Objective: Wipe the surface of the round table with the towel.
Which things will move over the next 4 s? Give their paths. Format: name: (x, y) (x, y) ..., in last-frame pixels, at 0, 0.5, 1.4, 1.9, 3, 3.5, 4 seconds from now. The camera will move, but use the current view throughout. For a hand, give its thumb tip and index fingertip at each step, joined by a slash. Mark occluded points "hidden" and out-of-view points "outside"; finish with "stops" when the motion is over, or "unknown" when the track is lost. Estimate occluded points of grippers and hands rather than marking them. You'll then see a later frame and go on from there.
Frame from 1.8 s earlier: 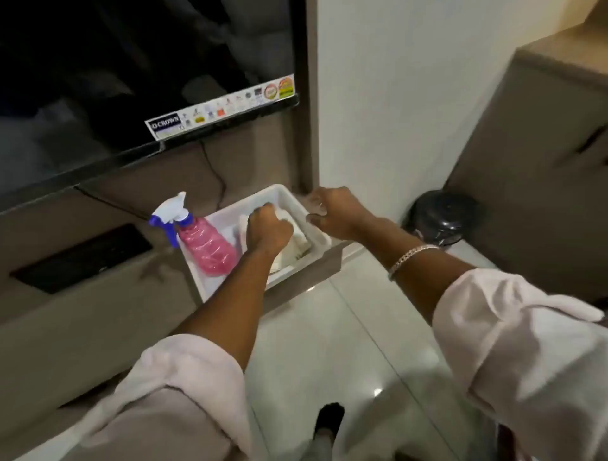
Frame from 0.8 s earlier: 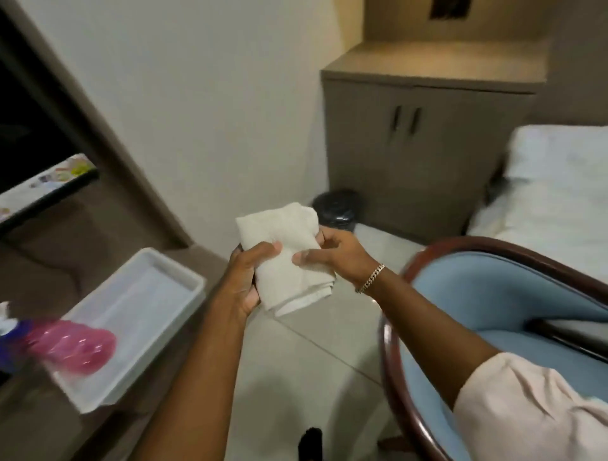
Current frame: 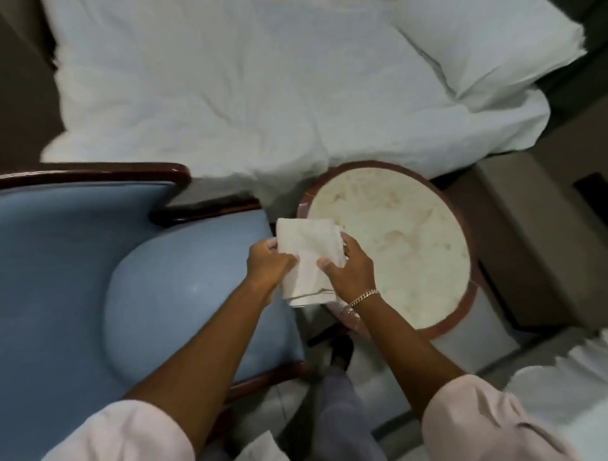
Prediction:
folded white towel: (309, 259) (378, 233) (382, 179) (371, 191) (346, 228) (319, 206) (319, 227)
left hand: (297, 259)/(294, 244) (356, 256)/(338, 226) (372, 260)/(345, 209) (367, 262)/(345, 209) (287, 247)/(263, 231) (270, 257)/(247, 240) (269, 258)/(247, 240)
right hand: (320, 259)/(337, 235) (358, 235)/(366, 216) (366, 182)/(373, 168) (357, 198)/(358, 180) (329, 229)/(337, 210) (302, 208)/(306, 189) (300, 231)/(310, 211)

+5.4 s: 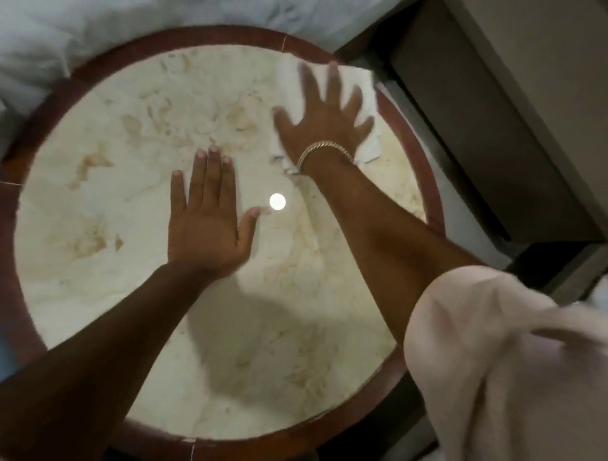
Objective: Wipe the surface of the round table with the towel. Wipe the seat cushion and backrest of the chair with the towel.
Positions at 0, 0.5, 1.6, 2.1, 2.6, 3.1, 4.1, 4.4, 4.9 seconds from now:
folded white towel: (326, 116) (168, 331) outside outside outside outside hidden outside hidden
left hand: (254, 206)/(224, 158) (34, 381)/outside unknown
right hand: (280, 111)/(308, 68) (132, 358)/(133, 303) outside outside outside outside unknown

